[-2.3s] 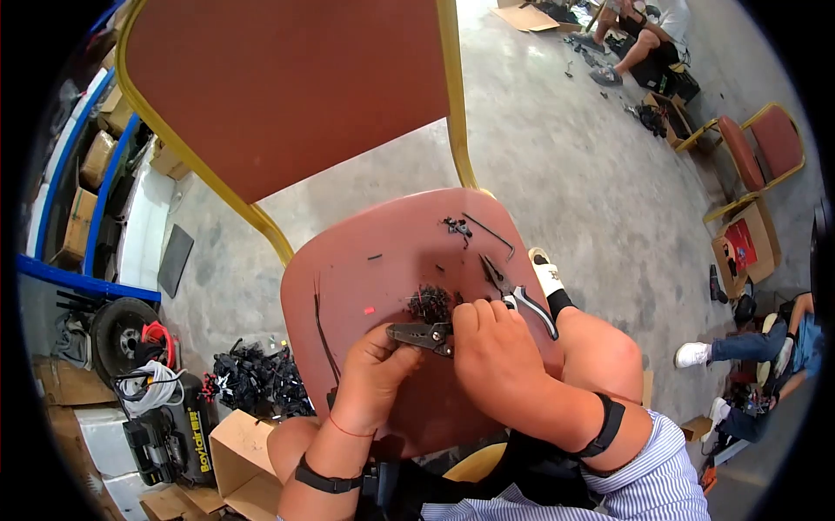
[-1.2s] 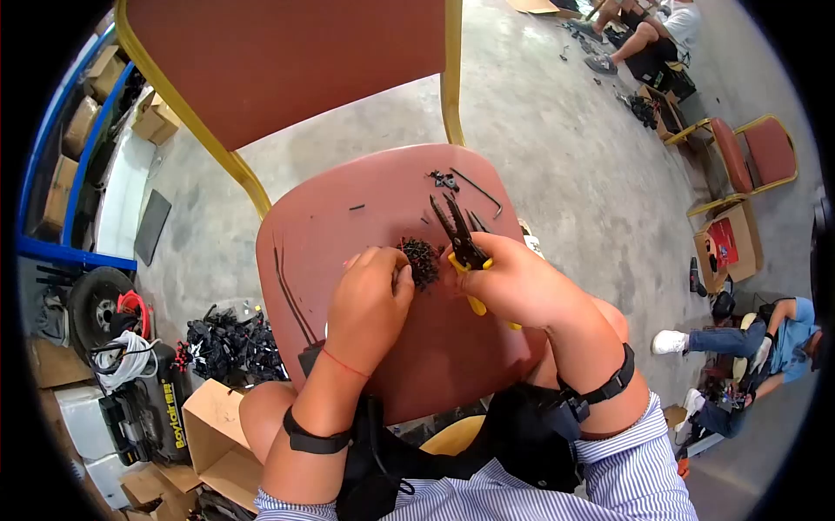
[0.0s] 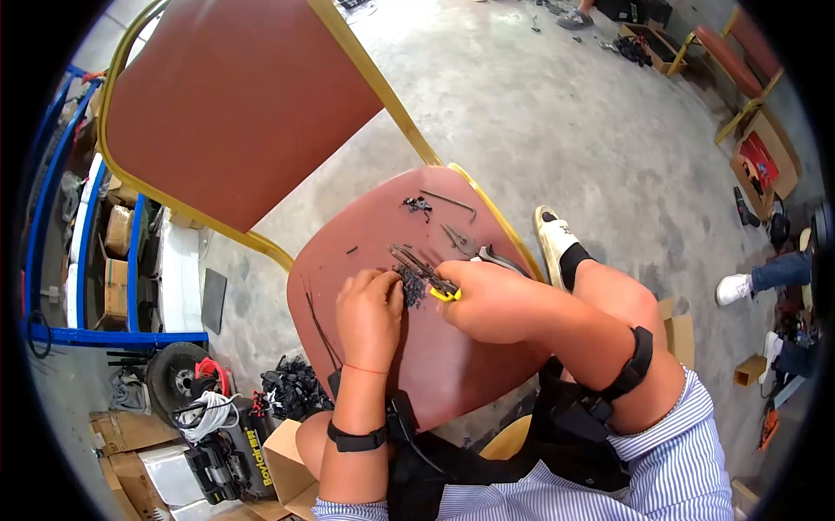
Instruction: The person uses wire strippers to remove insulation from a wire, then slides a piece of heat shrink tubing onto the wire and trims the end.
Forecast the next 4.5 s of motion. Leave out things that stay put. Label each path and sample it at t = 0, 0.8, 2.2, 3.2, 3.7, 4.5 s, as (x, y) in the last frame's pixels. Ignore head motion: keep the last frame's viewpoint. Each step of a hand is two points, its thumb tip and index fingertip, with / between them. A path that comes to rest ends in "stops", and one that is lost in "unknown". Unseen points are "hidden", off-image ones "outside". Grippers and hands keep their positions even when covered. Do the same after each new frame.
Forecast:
yellow-handled wire strippers: (434, 280) (439, 272) (393, 297) (383, 310) (386, 310) (391, 309)
left hand: (398, 285)/(394, 279) (386, 290)/(385, 278) (359, 315)/(362, 300) (368, 322)/(369, 314) (368, 320)/(370, 314) (368, 315)/(377, 312)
right hand: (463, 303)/(450, 298) (440, 294)/(440, 280) (428, 310)/(390, 257) (407, 311)/(382, 263) (408, 306)/(389, 262) (411, 302)/(408, 289)

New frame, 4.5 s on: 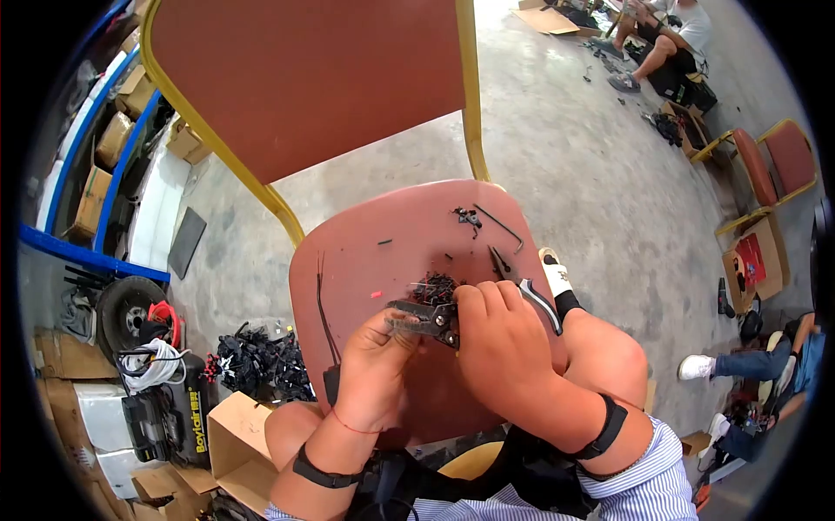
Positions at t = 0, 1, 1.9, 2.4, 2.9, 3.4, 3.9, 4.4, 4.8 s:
short thin black wire piece: hidden (415, 320) (403, 314) (401, 317) (399, 316) (395, 317) (400, 323) (417, 315) (412, 318)
right hand: (464, 321)/(465, 307) (469, 331)/(473, 320) (470, 336)/(464, 295) (469, 332)/(465, 292) (466, 331)/(464, 295) (462, 329)/(469, 317) (465, 332)/(473, 326) (462, 341)/(465, 325) (467, 349)/(456, 317)

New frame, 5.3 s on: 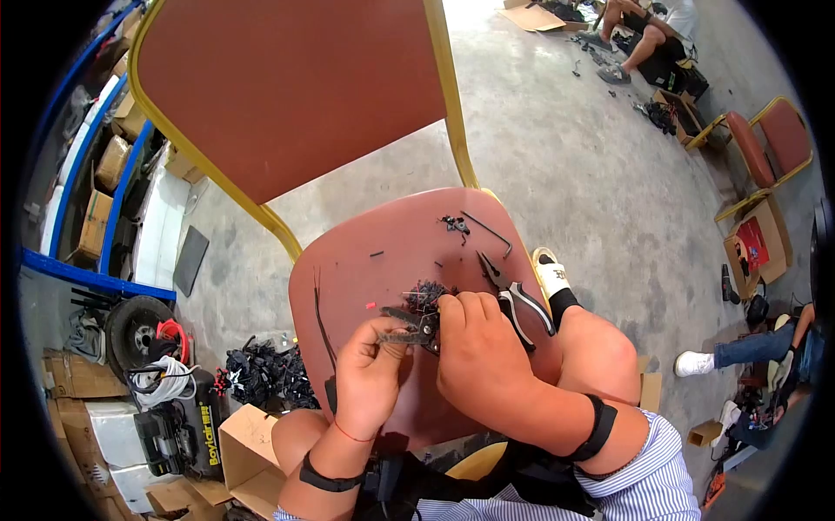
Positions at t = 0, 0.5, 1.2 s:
right hand: (454, 345)/(449, 301) (447, 337)/(450, 322) (444, 337)/(447, 322)

